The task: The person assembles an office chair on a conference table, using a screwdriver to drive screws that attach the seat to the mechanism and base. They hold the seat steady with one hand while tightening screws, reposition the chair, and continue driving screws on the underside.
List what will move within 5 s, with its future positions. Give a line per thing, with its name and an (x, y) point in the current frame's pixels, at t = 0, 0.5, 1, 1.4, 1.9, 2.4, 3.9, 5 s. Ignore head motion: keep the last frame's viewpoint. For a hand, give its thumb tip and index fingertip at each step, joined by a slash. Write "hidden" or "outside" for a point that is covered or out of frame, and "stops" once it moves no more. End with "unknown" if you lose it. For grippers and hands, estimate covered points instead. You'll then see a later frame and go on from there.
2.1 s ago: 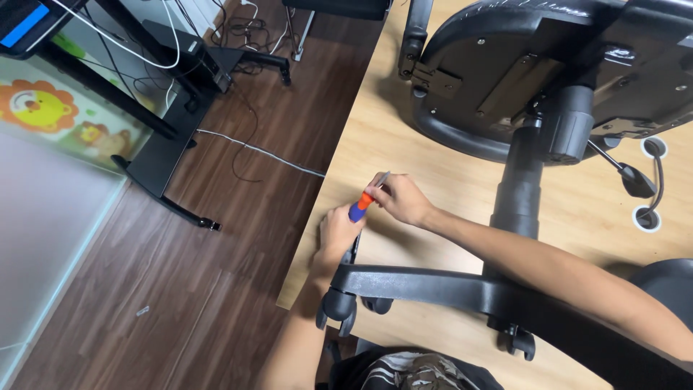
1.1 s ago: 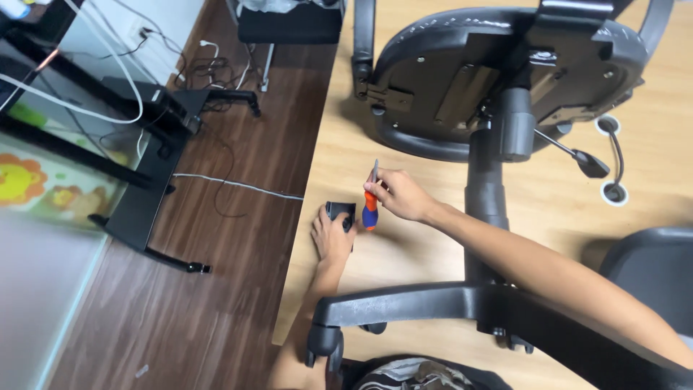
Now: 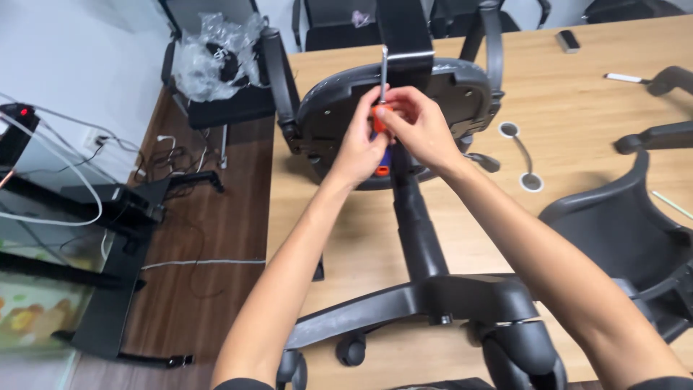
orange and blue screwdriver: (380, 121) (400, 140) (364, 157) stops
left hand: (394, 128)/(388, 88) (360, 116)/(359, 87) (354, 116)/(340, 64) (354, 113)/(337, 65) (354, 114)/(337, 67) (353, 114)/(336, 67) (351, 116)/(336, 68) (336, 111)/(331, 66)
right hand: (382, 108)/(382, 102) (395, 132)/(388, 128) (355, 153)/(352, 161) (356, 151)/(351, 159) (357, 150)/(351, 157) (357, 150)/(350, 158) (355, 148)/(359, 162) (358, 152)/(358, 162)

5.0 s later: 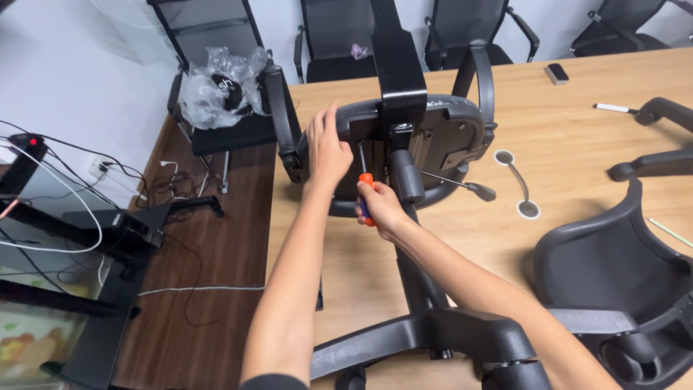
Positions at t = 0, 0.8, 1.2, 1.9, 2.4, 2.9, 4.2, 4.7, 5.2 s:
left hand: (340, 143)/(337, 102) (366, 166)/(376, 168) (360, 162)/(374, 164) (370, 160)/(376, 182) (361, 163)/(375, 181) (368, 161)/(380, 182) (365, 171)/(382, 190) (353, 174)/(371, 193) (351, 173)/(369, 193)
right hand: (361, 183)/(361, 193) (377, 179)/(365, 197) (373, 177)/(357, 197) (368, 186)/(362, 204) (369, 189)/(360, 202) (372, 186)/(370, 199) (369, 201)/(367, 194) (374, 199)/(359, 213) (373, 197)/(361, 214)

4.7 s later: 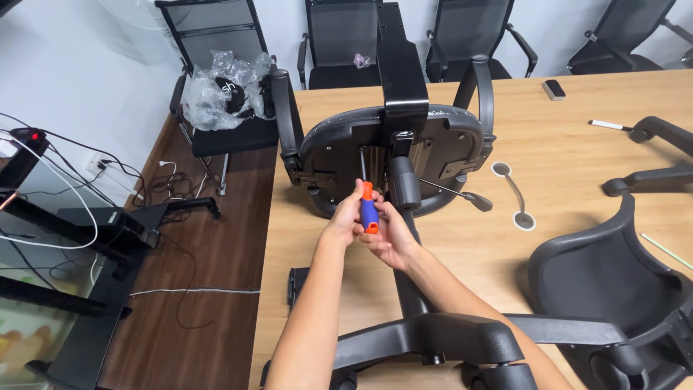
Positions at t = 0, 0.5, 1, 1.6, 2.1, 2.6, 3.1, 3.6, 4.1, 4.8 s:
orange and blue screwdriver: (367, 196) (366, 194) (371, 192) (364, 193) (365, 189) (361, 187) (355, 184) stops
left hand: (356, 177)/(374, 197) (355, 176)/(372, 196) (359, 178)/(381, 195) (363, 174)/(372, 193) (357, 173)/(372, 188) (357, 171)/(372, 187) (346, 167)/(366, 182) (351, 170)/(360, 191) (353, 167)/(361, 188) (349, 165)/(362, 187)
right hand: (377, 202)/(362, 215) (376, 200)/(364, 216) (373, 200)/(370, 213) (376, 200)/(361, 217) (368, 196)/(363, 209) (372, 192)/(355, 208) (359, 193)/(360, 208) (367, 193)/(351, 206) (358, 198)/(353, 208) (359, 199)/(352, 209)

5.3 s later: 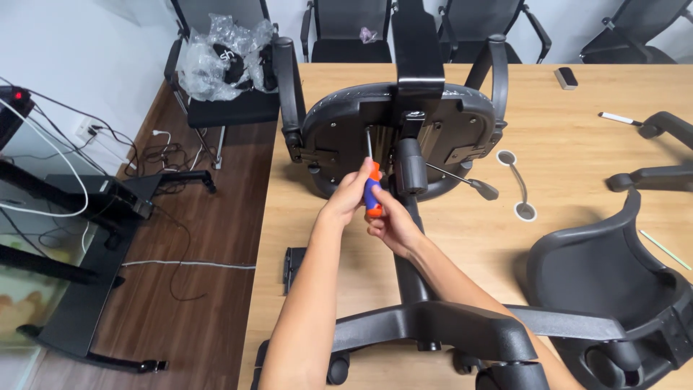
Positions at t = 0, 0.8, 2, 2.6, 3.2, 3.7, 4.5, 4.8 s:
left hand: (369, 160)/(382, 177) (376, 160)/(379, 179) (368, 160)/(378, 178) (376, 161)/(379, 177) (351, 155)/(378, 167) (373, 160)/(373, 180) (366, 155)/(383, 172) (383, 165)/(375, 176)
right hand: (377, 188)/(373, 199) (371, 187)/(375, 201) (381, 181)/(364, 197) (368, 195)/(376, 201) (379, 184)/(354, 196) (377, 186)/(375, 198) (379, 185)/(370, 197) (372, 191)/(368, 196)

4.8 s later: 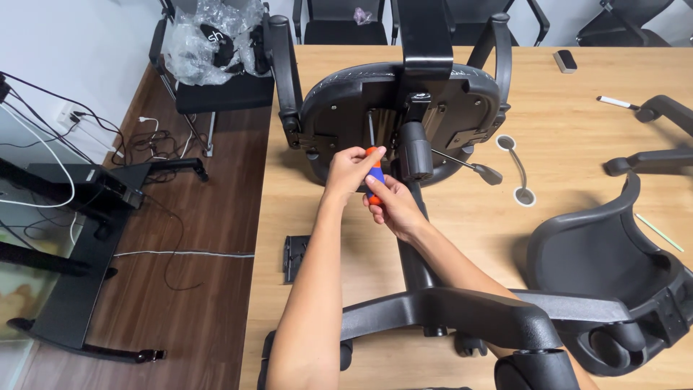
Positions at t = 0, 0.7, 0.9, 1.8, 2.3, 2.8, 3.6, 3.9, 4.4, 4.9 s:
left hand: (381, 151)/(374, 162) (366, 141)/(384, 149) (382, 148)/(380, 158) (363, 144)/(376, 147) (380, 150)/(374, 149) (368, 144)/(377, 149) (372, 147)/(377, 147) (363, 147)/(373, 144) (369, 145)/(370, 137) (373, 147)/(371, 149)
right hand: (371, 177)/(367, 182) (384, 172)/(365, 175) (379, 174)/(366, 176) (376, 178)/(360, 182) (376, 178)/(370, 178) (387, 174)/(365, 173) (375, 179)/(370, 189) stops

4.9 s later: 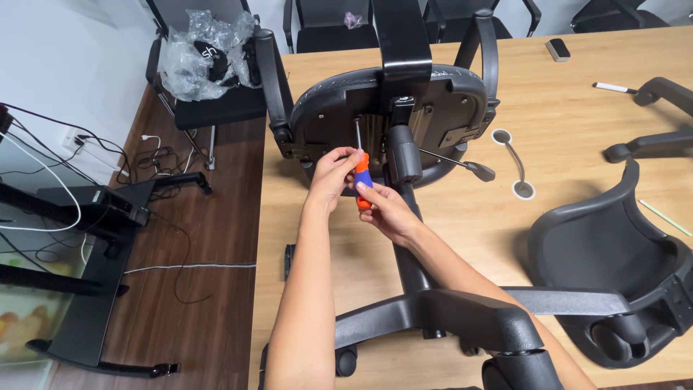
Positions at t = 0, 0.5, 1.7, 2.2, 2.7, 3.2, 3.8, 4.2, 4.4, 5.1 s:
orange and blue screwdriver: (362, 170) (356, 171) (359, 177) (357, 182) (351, 194) (336, 210) (325, 249) (323, 230) (329, 208) (429, 170)
small dark screw: hidden hidden (356, 122) (357, 126) (344, 136) hidden hidden hidden hidden hidden
left hand: (360, 152)/(359, 154) (347, 150)/(352, 148) (356, 153)/(364, 150) (344, 138)/(357, 141) (339, 134)/(352, 139) (318, 188)/(324, 192) (304, 268)/(302, 261) (301, 249)/(302, 247) (306, 209)/(311, 206) (399, 133)/(407, 145)
right hand: (362, 183)/(350, 188) (368, 182)/(353, 189) (366, 185)/(354, 197) (360, 194)/(351, 203) (353, 207)/(346, 215) (339, 227)/(338, 229) (342, 254)/(350, 248) (337, 238)/(344, 239) (337, 221)/(341, 227) (436, 187)/(427, 187)

